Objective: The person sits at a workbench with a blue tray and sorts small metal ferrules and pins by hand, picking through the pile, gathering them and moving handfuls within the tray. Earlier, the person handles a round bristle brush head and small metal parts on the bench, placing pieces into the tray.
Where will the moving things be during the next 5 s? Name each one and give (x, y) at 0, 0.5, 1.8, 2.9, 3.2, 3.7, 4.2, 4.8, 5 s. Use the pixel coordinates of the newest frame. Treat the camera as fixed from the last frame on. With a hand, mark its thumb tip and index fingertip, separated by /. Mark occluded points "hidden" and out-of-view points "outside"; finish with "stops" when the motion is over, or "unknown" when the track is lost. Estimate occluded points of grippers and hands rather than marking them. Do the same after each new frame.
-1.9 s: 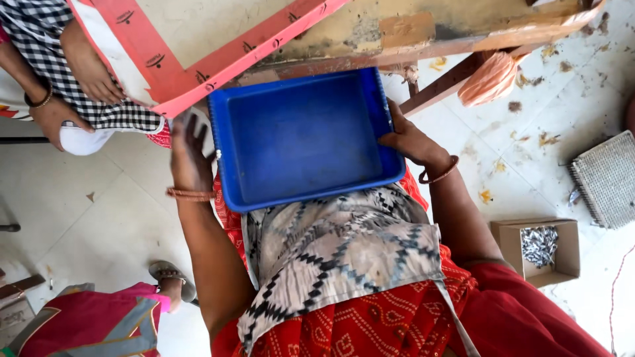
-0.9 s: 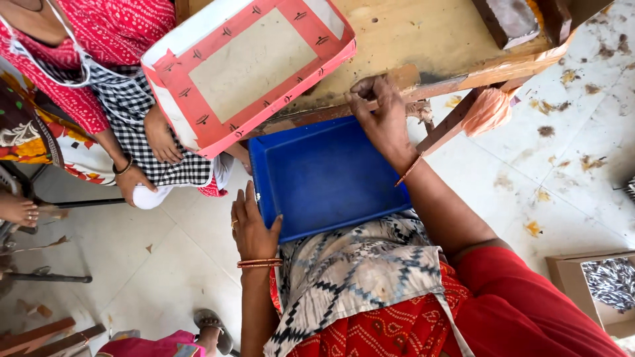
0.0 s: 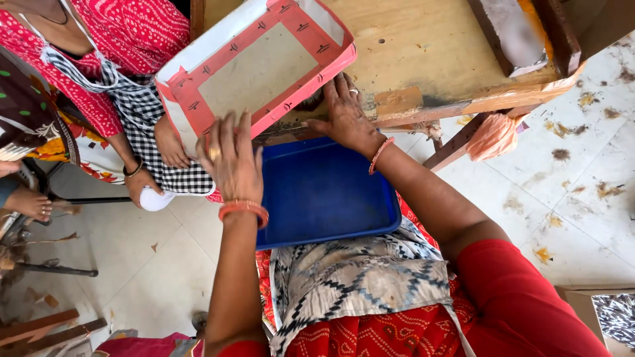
pink cardboard box lid: (258, 74) (245, 56) (414, 2) (425, 19) stops
round bundle of bristle tips with metal ferrules: hidden (257, 85) (257, 85) (257, 85) (237, 93) (270, 83) (271, 84) (281, 79) (285, 81)
round bundle of bristle tips with dark top: (311, 99) (336, 46) hidden hidden hidden hidden hidden hidden hidden
green rubber band: hidden hidden (256, 93) (256, 93) (248, 106) (273, 90) (272, 88) (283, 82) (286, 82)
left hand: (258, 147)/(240, 117) (227, 127)/(222, 117) (340, 219)/(337, 213) (270, 122)/(204, 100) (271, 104)/(216, 75) (287, 109)/(261, 62) (281, 111)/(252, 67) (284, 97)/(255, 71) (292, 103)/(260, 70)
right hand: (308, 124)/(326, 69) (329, 78)/(336, 30) (360, 69)/(353, 39) (298, 112)/(291, 88) (297, 112)/(290, 81) (284, 102)/(281, 90) (286, 100)/(283, 84) (295, 91)/(296, 80) (299, 83)/(302, 74)

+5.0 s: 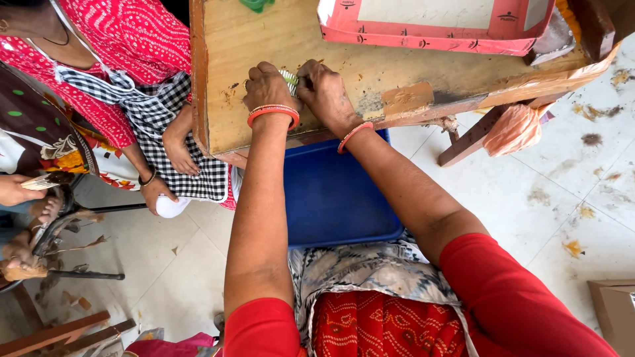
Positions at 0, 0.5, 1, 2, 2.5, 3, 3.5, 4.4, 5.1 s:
round bundle of bristle tips with metal ferrules: (287, 81) (282, 89) (266, 97) (273, 92) (272, 90) (270, 87) (271, 90) (283, 88) (273, 108)
green rubber band: (289, 81) (282, 98) (262, 106) (274, 96) hidden hidden hidden hidden hidden
left hand: (296, 102)/(262, 71) (295, 126)/(270, 50) (283, 123)/(253, 71) (285, 111)/(251, 79) (286, 107)/(246, 86) (284, 104)/(245, 88) (261, 93)/(244, 89) (278, 101)/(255, 94) (283, 132)/(269, 75)
right hand: (301, 83)/(304, 74) (301, 108)/(298, 103) (304, 74)/(308, 87) (286, 106)/(283, 92) (289, 98)/(291, 89) (285, 99)/(284, 90) (278, 104)/(278, 98) (281, 94)/(285, 89) (314, 70)/(322, 79)

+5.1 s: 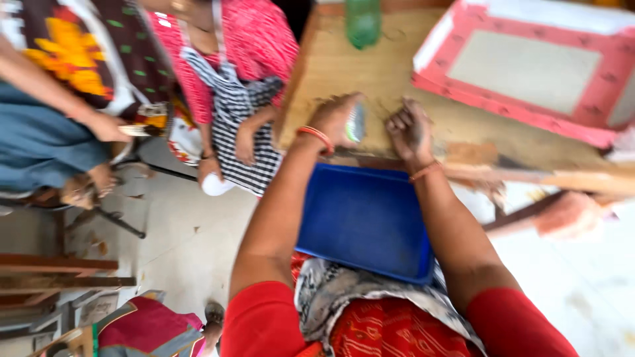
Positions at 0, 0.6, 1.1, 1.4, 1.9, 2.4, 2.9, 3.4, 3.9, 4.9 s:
round bundle of bristle tips with metal ferrules: (353, 121) (359, 113) (354, 110) (356, 113) (357, 112) (365, 114) (362, 116) (369, 113) stops
green rubber band: hidden (366, 116) (365, 108) (366, 112) (370, 111) (380, 107) (386, 96) (415, 92) (442, 88) (442, 89)
left hand: (355, 144)/(363, 92) (362, 136)/(352, 93) (362, 135)/(341, 102) (364, 137)/(342, 101) (364, 138)/(343, 101) (362, 141)/(358, 93) (358, 140)/(359, 92) (363, 140)/(363, 91) (366, 137)/(361, 91) (368, 139)/(358, 95)
right hand: (403, 100)/(408, 109) (403, 100)/(408, 93) (366, 124)/(365, 115) (368, 122)/(367, 114) (368, 122)/(370, 116) (384, 115)/(381, 116) (370, 97)/(376, 97) (384, 101)/(391, 99) (414, 116)/(412, 106) (438, 121)/(423, 92)

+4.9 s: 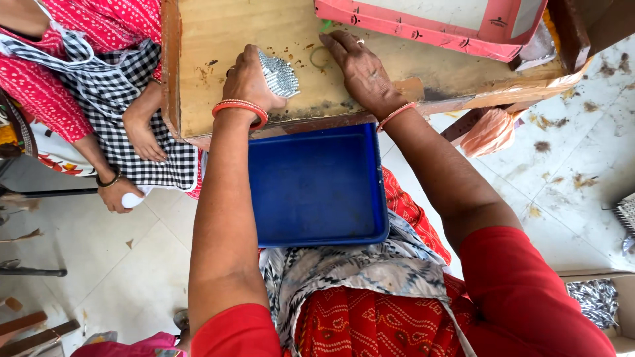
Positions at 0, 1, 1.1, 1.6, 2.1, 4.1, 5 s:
round bundle of bristle tips with metal ferrules: (278, 75) (280, 74) (281, 73) (272, 62) (281, 60) (277, 77) (277, 77)
handful of metal-ferruled bristle tips: hidden hidden hidden hidden (252, 78) (312, 212) (339, 212)
olive rubber band: (319, 58) (327, 38) (327, 36) (320, 30) stops
left hand: (285, 103)/(256, 54) (290, 99)/(260, 46) (290, 99)/(258, 46) (283, 88)/(248, 41) (272, 81)/(257, 65) (330, 215)/(330, 215) (356, 220)/(354, 221)
right hand: (352, 64)/(327, 33) (326, 69)/(301, 45) (325, 58)/(312, 42) (295, 74)/(294, 40) (295, 83)/(296, 41) (293, 98)/(291, 97) (327, 199)/(296, 180)

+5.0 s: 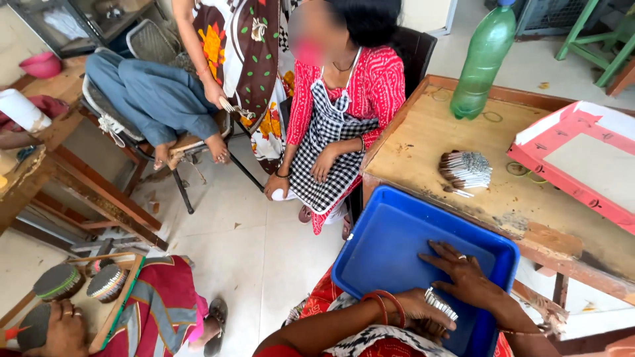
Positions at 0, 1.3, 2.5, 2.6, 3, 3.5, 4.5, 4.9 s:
handful of metal-ferruled bristle tips: (440, 305) (439, 265) (433, 265) (432, 265) hidden hidden hidden hidden
left hand: (451, 323)/(446, 325) (458, 278)/(457, 271) (453, 279)/(458, 267) (449, 276)/(453, 269) (424, 227)/(441, 230) (420, 231)/(436, 222) (421, 232)/(434, 223) (425, 234)/(437, 233)
right hand: (435, 288)/(421, 254) (456, 250)/(451, 229) (428, 293)/(424, 259) (425, 295)/(423, 254) (441, 223)/(429, 222) (425, 232)/(421, 219) (426, 229)/(421, 216) (430, 237)/(422, 226)

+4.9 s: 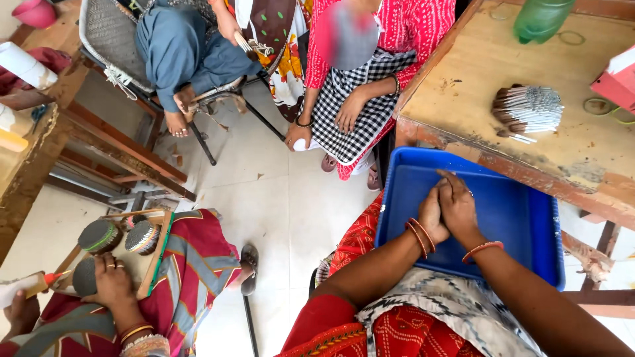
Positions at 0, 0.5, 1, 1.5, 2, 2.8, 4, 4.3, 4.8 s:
left hand: (442, 179)/(455, 177) (448, 175)/(457, 174) (445, 174)/(458, 169) (440, 177)/(456, 165) (449, 178)/(473, 174) (445, 176)/(456, 163) (453, 175)/(470, 163) (455, 177)/(472, 167) (443, 171)/(458, 158)
right hand: (448, 183)/(439, 171) (449, 178)/(443, 167) (445, 180)/(440, 169) (447, 194)/(447, 177) (462, 169)/(455, 155) (453, 188)/(455, 170) (457, 177)/(458, 159) (461, 172)/(463, 153) (459, 173)/(452, 160)

